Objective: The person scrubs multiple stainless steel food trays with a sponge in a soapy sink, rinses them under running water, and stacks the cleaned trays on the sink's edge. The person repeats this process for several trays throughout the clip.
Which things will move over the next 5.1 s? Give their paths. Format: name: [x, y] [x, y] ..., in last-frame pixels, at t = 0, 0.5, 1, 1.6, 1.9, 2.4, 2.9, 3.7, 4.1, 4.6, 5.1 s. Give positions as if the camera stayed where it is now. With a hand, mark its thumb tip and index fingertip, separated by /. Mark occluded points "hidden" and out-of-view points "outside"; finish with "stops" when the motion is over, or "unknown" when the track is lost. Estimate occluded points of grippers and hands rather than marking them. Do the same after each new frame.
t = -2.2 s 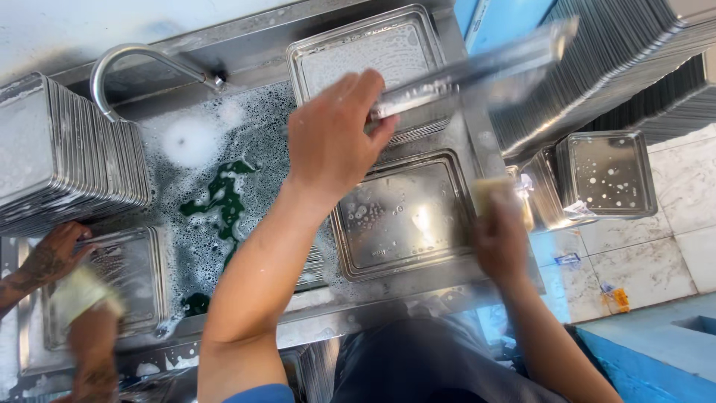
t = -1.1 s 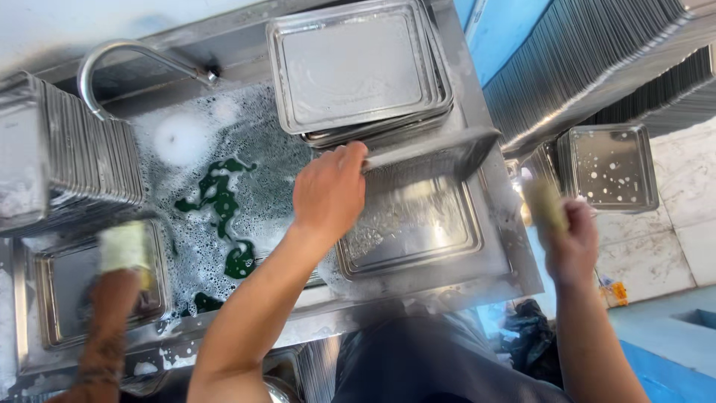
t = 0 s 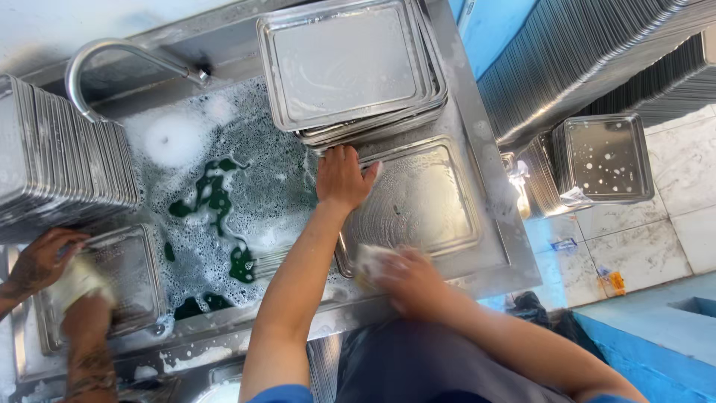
yellow sponge: [375, 264] [448, 203] [426, 214] [405, 237] [425, 185] [368, 219] [482, 148] [422, 231] [412, 249] [410, 248] [403, 248]
steel food tray: [409, 204] [402, 63] [358, 39] [347, 69] stops
steel food tray: [396, 212] [396, 212] [396, 212] [396, 212] [399, 213] [407, 212] [399, 217] [388, 228] [384, 230] stops
white paper label: hidden hidden hidden hidden hidden hidden hidden [387, 224] [387, 225] [376, 194] [348, 188]
left hand: [380, 162]/[353, 159] [347, 92]/[319, 63] [318, 96]/[348, 54] [430, 214]/[442, 184] [367, 184]/[352, 153] [360, 174]/[359, 165] [384, 172]/[377, 156] [400, 250]/[382, 201] [390, 240]/[386, 208] [369, 196]/[373, 190] [350, 186]/[345, 181]
right hand: [397, 287]/[371, 270] [456, 223]/[450, 197] [433, 240]/[423, 217] [402, 266]/[393, 248] [425, 213]/[410, 190] [381, 245]/[362, 225] [500, 150]/[497, 136] [427, 252]/[424, 218] [422, 270]/[413, 237] [419, 267]/[414, 236] [403, 275]/[405, 237]

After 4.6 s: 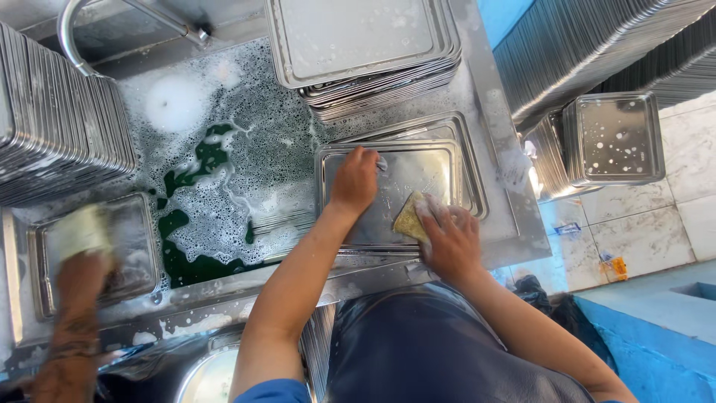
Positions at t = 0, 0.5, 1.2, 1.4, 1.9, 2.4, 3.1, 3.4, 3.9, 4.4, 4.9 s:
yellow sponge: [414, 218] [407, 218] [393, 234] [400, 221] [380, 241] [403, 195] [444, 222] [488, 235] [464, 198] [420, 218] [428, 218]
steel food tray: [389, 196] [389, 196] [389, 196] [380, 199] [389, 184] [349, 37] stops
steel food tray: [431, 129] [431, 129] [431, 129] [431, 129] [431, 129] [431, 129] [414, 188] [420, 170] [413, 199] [407, 196] [415, 196]
white paper label: [380, 163] [352, 156] [446, 155] hidden hidden hidden hidden hidden hidden hidden hidden
left hand: [373, 165]/[378, 160] [355, 154]/[349, 148] [421, 153]/[427, 145] [413, 156]/[408, 146] [399, 168]/[373, 147] [359, 87]/[374, 59] [365, 141]/[367, 136] [369, 135]/[362, 124] [410, 219]/[387, 183] [399, 169]/[398, 166] [406, 162]/[385, 145]
right hand: [422, 238]/[418, 205] [405, 246]/[409, 207] [399, 256]/[396, 225] [402, 241]/[405, 204] [396, 265]/[385, 260] [392, 248]/[399, 198] [443, 252]/[432, 230] [497, 239]/[486, 220] [475, 217]/[460, 191] [430, 248]/[417, 227] [431, 247]/[422, 222]

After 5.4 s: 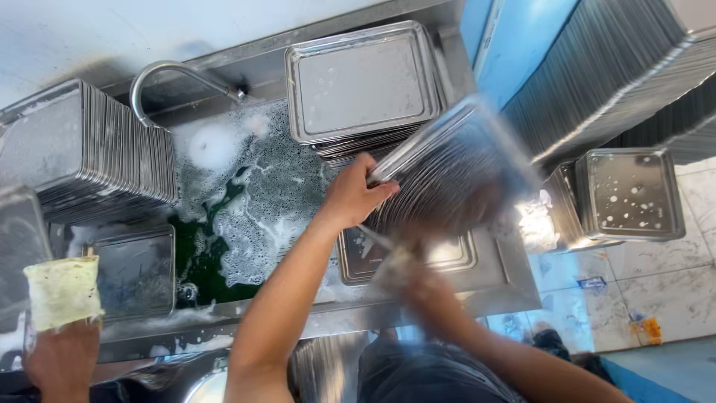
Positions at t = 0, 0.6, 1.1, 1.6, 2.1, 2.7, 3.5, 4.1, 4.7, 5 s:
yellow sponge: [396, 269] [432, 179] [448, 252] [459, 218] [440, 235] [448, 193] [399, 224] [435, 197] [463, 254] [478, 239]
steel food tray: [453, 179] [359, 67] [359, 67] [359, 67] [359, 67] [359, 67] [359, 67] hidden hidden hidden
steel food tray: [405, 249] [417, 219] [406, 214] [418, 210] [414, 213] [416, 217] [442, 64] [376, 58] [357, 74] [357, 74]
steel food tray: hidden hidden hidden [344, 191] [344, 191] [344, 191] [344, 191] [344, 191] [408, 217] [403, 215]
white paper label: hidden hidden hidden [382, 190] [397, 197] hidden hidden hidden hidden hidden
left hand: [396, 188]/[372, 179] [381, 181]/[383, 157] [364, 179]/[359, 172] [411, 249]/[392, 212] [396, 201]/[395, 195] [393, 182]/[373, 165] [391, 88]/[377, 57] [355, 105]/[378, 81] [371, 183]/[370, 171] [343, 222]/[333, 216]
right hand: [406, 295]/[391, 280] [392, 221]/[412, 185] [452, 276]/[440, 262] [466, 251]/[451, 224] [442, 268]/[432, 243] [439, 218]/[436, 195] [400, 258]/[400, 224] [404, 225]/[425, 186] [455, 277]/[447, 255] [475, 249]/[478, 225]

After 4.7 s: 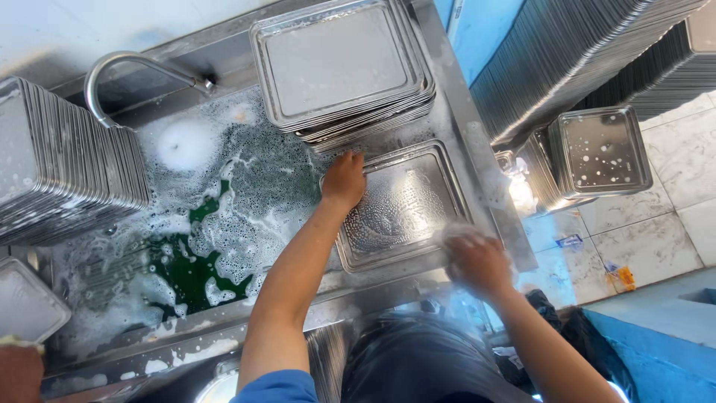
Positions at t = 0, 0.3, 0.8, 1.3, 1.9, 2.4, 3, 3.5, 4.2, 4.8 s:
yellow sponge: [459, 238] [470, 222] [477, 216] [567, 203] [420, 245] [413, 244] [383, 226] [396, 183] [379, 246] [542, 205]
steel food tray: [401, 206] [396, 205] [400, 214] [436, 218] [445, 188] [438, 188] [441, 197] [476, 26] [346, 49] [346, 49]
steel food tray: hidden hidden hidden [381, 197] [381, 197] [381, 197] [381, 197] [381, 197] [418, 206] [447, 178]
white paper label: hidden hidden hidden [418, 186] [456, 179] [442, 166] hidden hidden hidden hidden
left hand: [360, 174]/[358, 162] [335, 216]/[324, 211] [341, 235]/[336, 234] [372, 253]/[393, 226] [439, 191]/[437, 178] [412, 154]/[412, 147] [387, 161]/[385, 166] [375, 97]/[377, 73] [367, 171]/[365, 163] [380, 196]/[382, 187]
right hand: [451, 262]/[442, 241] [470, 232]/[471, 209] [485, 235]/[470, 215] [567, 200]/[565, 190] [423, 262]/[422, 242] [417, 264]/[414, 242] [391, 237]/[383, 226] [392, 222]/[395, 192] [379, 279]/[377, 251] [543, 210]/[544, 202]

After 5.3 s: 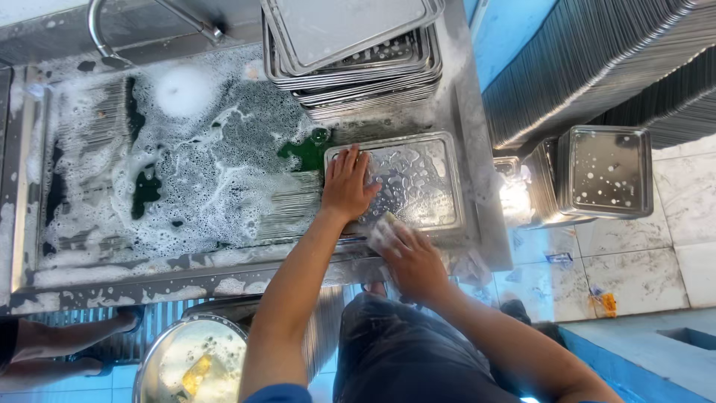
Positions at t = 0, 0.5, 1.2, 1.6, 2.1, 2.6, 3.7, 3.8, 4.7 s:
yellow sponge: [384, 234] [364, 238] [460, 243] stops
steel food tray: [394, 185] [399, 201] [374, 1] [377, 26] hidden hidden hidden hidden hidden
stack of steel trays: [355, 54] [355, 54] [383, 44] [384, 44] [392, 49] [395, 51] [389, 39] [391, 44] [393, 71]
left hand: [382, 185]/[367, 153] [384, 161]/[356, 154] [333, 77]/[305, 36] [317, 93]/[296, 57] [322, 112]/[314, 72] [321, 110]/[316, 80] [343, 31]/outside outside [317, 86]/[333, 95]
right hand: [391, 253]/[381, 230] [373, 263]/[355, 244] [441, 91]/[464, 43] [394, 116]/[403, 82] [468, 76]/[472, 50] [471, 86]/[471, 85] [432, 22]/outside outside [461, 88]/[457, 91]

